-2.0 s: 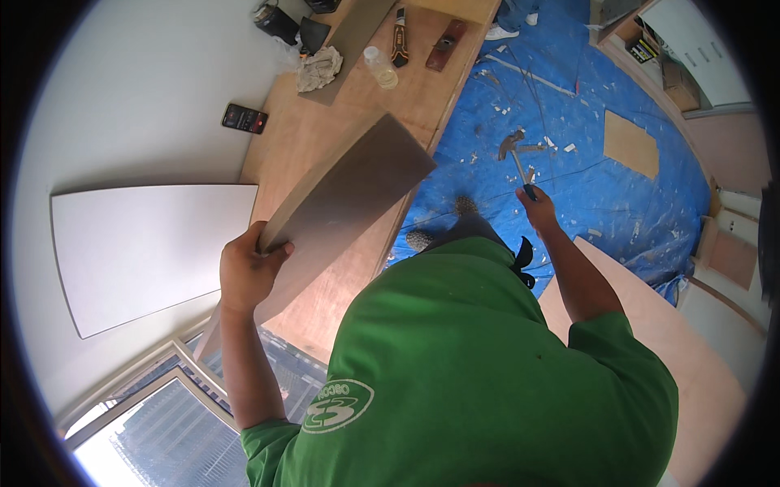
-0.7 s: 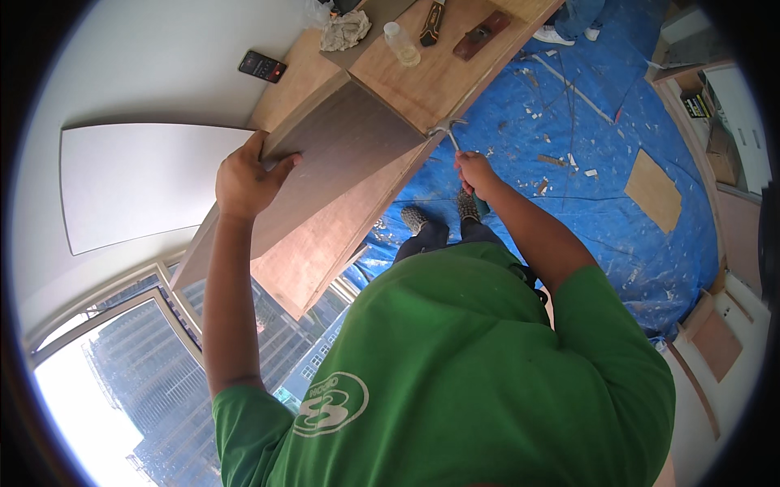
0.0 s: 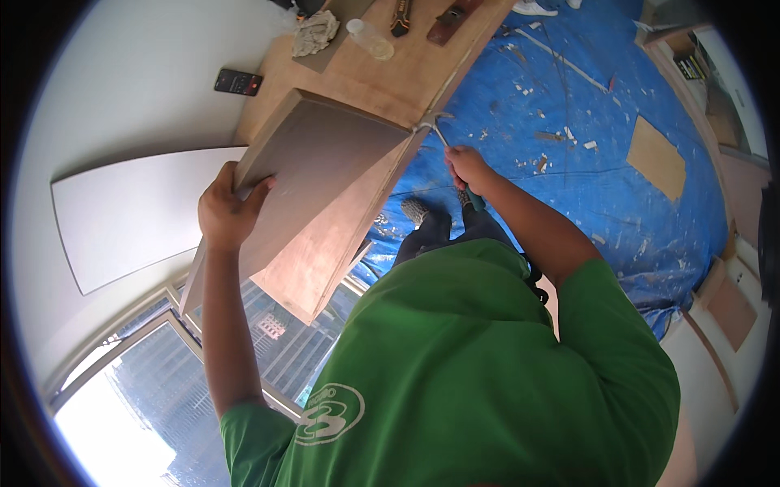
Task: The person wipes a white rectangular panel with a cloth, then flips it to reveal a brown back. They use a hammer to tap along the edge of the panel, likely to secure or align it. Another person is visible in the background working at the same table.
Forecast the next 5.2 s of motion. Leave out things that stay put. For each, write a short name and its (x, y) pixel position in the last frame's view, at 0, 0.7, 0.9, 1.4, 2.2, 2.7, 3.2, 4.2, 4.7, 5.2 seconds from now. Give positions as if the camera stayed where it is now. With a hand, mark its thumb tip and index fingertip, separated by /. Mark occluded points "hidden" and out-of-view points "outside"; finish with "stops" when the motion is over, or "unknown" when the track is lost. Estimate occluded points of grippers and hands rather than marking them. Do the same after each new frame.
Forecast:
white and brown rectangular panel: (292, 189) (307, 194) (310, 201) (331, 204) (324, 201) (316, 198) (324, 191) (325, 184) (321, 194) (318, 192)
claw hammer with teal grip: (448, 150) (463, 145) (471, 152) (484, 145) (463, 152) (470, 157) (448, 143) (441, 159) (425, 177) (437, 172)
left hand: (271, 180)/(244, 173) (287, 217)/(265, 220) (291, 228)/(272, 228) (315, 229)/(295, 223) (309, 217)/(288, 217) (302, 207)/(276, 211) (298, 202)/(272, 202) (287, 208)/(268, 205) (298, 210)/(287, 199) (298, 204)/(284, 194)
right hand: (444, 145)/(445, 161) (459, 142)/(458, 156) (467, 150)/(466, 164) (480, 141)/(479, 156) (461, 148)/(459, 159) (465, 154)/(460, 160) (434, 141)/(436, 139) (436, 149)/(433, 156) (421, 170)/(417, 173) (434, 160)/(428, 168)

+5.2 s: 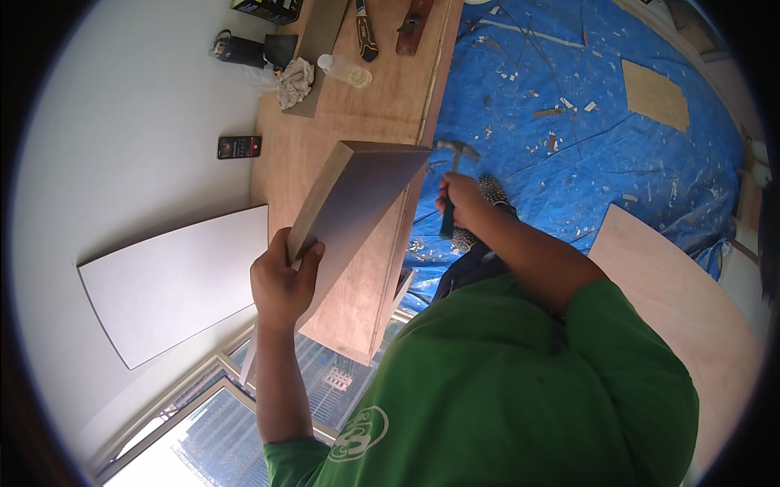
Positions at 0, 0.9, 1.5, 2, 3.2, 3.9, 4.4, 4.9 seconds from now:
white and brown rectangular panel: (335, 229) (329, 232) (327, 230) (326, 231) (326, 233) (324, 240) stops
claw hammer with teal grip: (452, 183) (475, 160) (472, 165) (469, 166) (468, 162) (466, 160) (466, 155) (458, 153)
left hand: (318, 246)/(302, 239) (314, 238)/(295, 236) (311, 237)/(291, 235) (311, 237)/(291, 235) (313, 234)/(290, 231) stops
right hand: (445, 172)/(442, 181) (466, 154)/(465, 163) (463, 164)/(463, 174) (463, 161)/(465, 174) (464, 162)/(463, 174) (462, 164)/(461, 175) (460, 158)/(457, 171) (451, 154)/(450, 167)

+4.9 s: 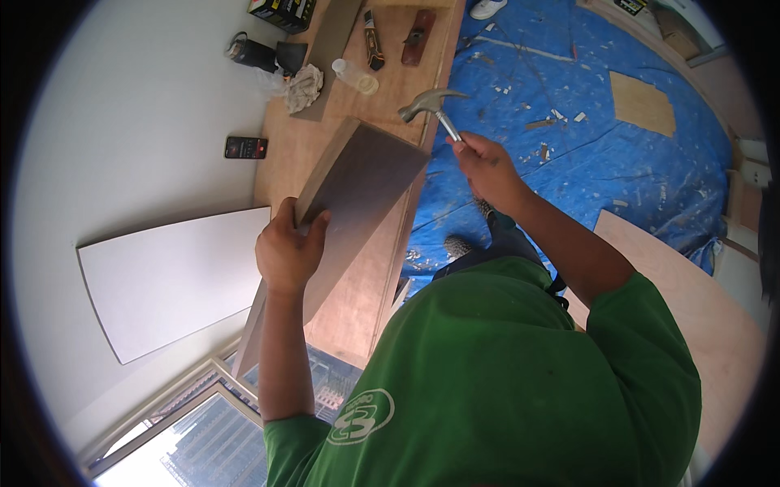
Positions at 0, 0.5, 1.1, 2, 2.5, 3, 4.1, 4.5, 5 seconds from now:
white and brown rectangular panel: (335, 222) (335, 223) (336, 224) (335, 226) (333, 227) (334, 224) (331, 243) (320, 247) (312, 265)
claw hammer with teal grip: (461, 144) (461, 139) (456, 158) (447, 148) (444, 144) (494, 145) (481, 167) (473, 168) (499, 157)
left hand: (324, 214)/(300, 211) (326, 216)/(301, 217) (326, 216)/(300, 220) (324, 219)/(301, 218) (323, 219)/(300, 219) (323, 218)/(297, 216) (332, 222)/(307, 226) (334, 222)/(310, 224) (339, 220)/(314, 221)
right hand: (455, 145)/(453, 157) (458, 141)/(454, 154) (448, 156)/(449, 169) (441, 154)/(447, 170) (434, 145)/(436, 157) (482, 134)/(485, 151) (470, 161)/(466, 164) (462, 163)/(459, 168) (486, 152)/(486, 152)

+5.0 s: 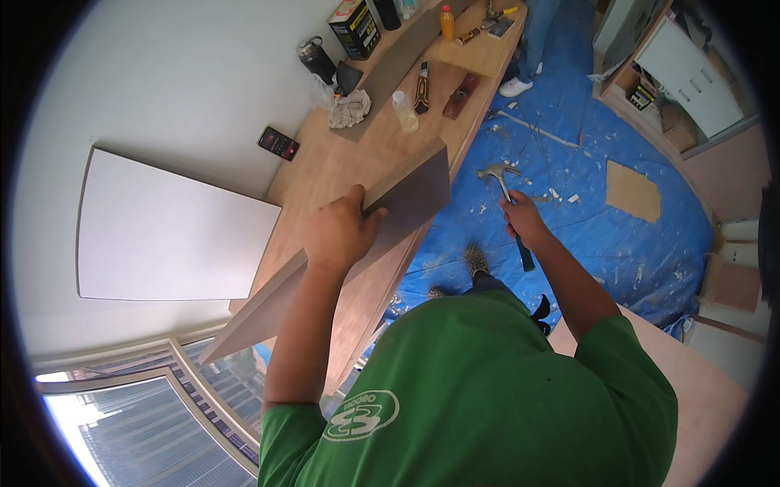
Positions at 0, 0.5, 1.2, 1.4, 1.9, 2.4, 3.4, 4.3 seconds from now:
white and brown rectangular panel: (341, 250) (329, 263) (324, 274) (322, 274) (351, 233) (378, 204) (352, 225) (358, 234)
claw hammer with teal grip: (511, 207) (530, 240) (550, 277) (552, 271) (567, 217) (560, 176) (567, 166) (496, 99)
left hand: (381, 215)/(357, 209) (387, 211)/(364, 202) (394, 199)/(368, 202) (392, 197)/(368, 206) (412, 177)/(399, 170) (437, 164)/(426, 154) (441, 170)/(426, 151) (450, 156)/(411, 159)
right hand: (502, 200)/(500, 201) (551, 306)/(556, 312) (543, 278)/(550, 286) (547, 274)/(555, 282) (561, 218)/(570, 225) (553, 179)/(559, 183) (560, 177)/(564, 178) (499, 104)/(498, 110)

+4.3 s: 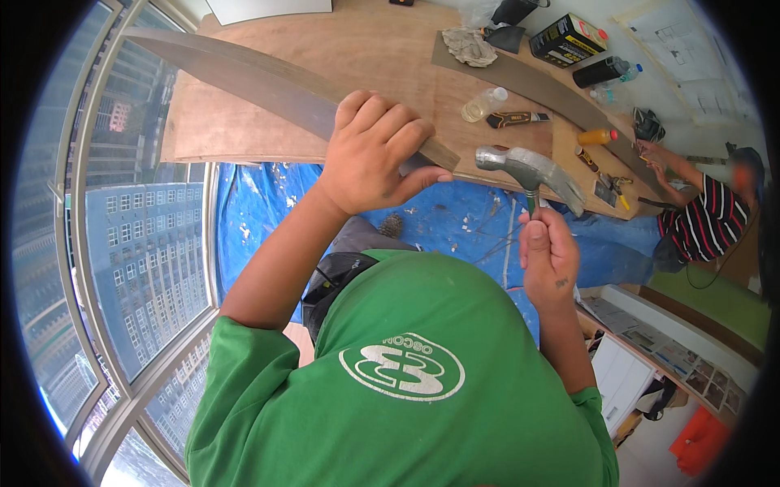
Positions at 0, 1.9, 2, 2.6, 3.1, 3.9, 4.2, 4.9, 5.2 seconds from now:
white and brown rectangular panel: (305, 103) (294, 94) (297, 87) (297, 82) (341, 78) (401, 72) (374, 91) (366, 88) (371, 79)
claw hammer with teal grip: (534, 217) (489, 204) (491, 194) (492, 202) (482, 254) (548, 216) (555, 188) (559, 181) (567, 186)
left hand: (445, 177)/(425, 131) (412, 163)/(384, 119) (413, 162)/(384, 117) (408, 157)/(380, 114) (455, 155)/(421, 142) (427, 85)/(407, 100) (376, 64)/(353, 80) (365, 52)/(340, 72) (380, 50)/(351, 70)
right hand: (529, 223)/(520, 220) (498, 200)/(483, 221) (499, 197)/(483, 219) (494, 190)/(479, 215) (478, 232)/(471, 254) (544, 206)/(544, 214) (549, 182)/(549, 186) (553, 174)/(554, 176) (563, 156)/(558, 148)

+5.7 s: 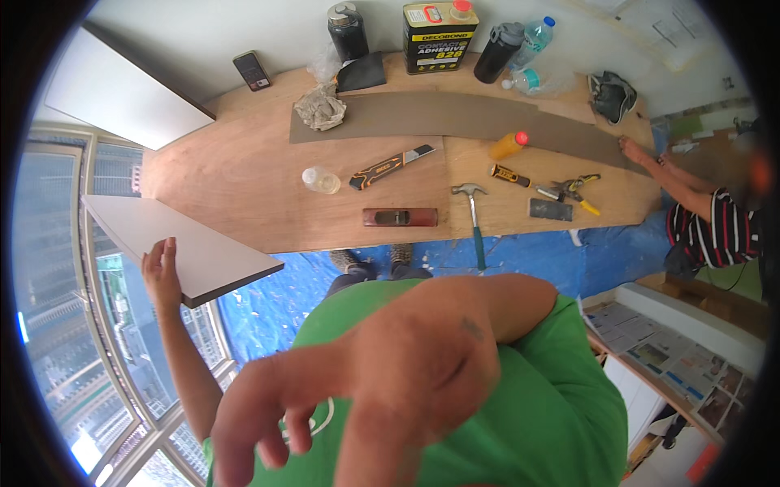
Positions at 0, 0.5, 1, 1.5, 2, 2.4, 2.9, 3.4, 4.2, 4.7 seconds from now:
right hand: (418, 457)/outside (436, 425)/outside (435, 425)/outside (354, 348)/(362, 341) (341, 319)/(336, 308) (407, 260)/(411, 254) (443, 249)/(451, 254) (452, 269)/(460, 269) (458, 258)/(464, 263) (458, 149)/(458, 150)

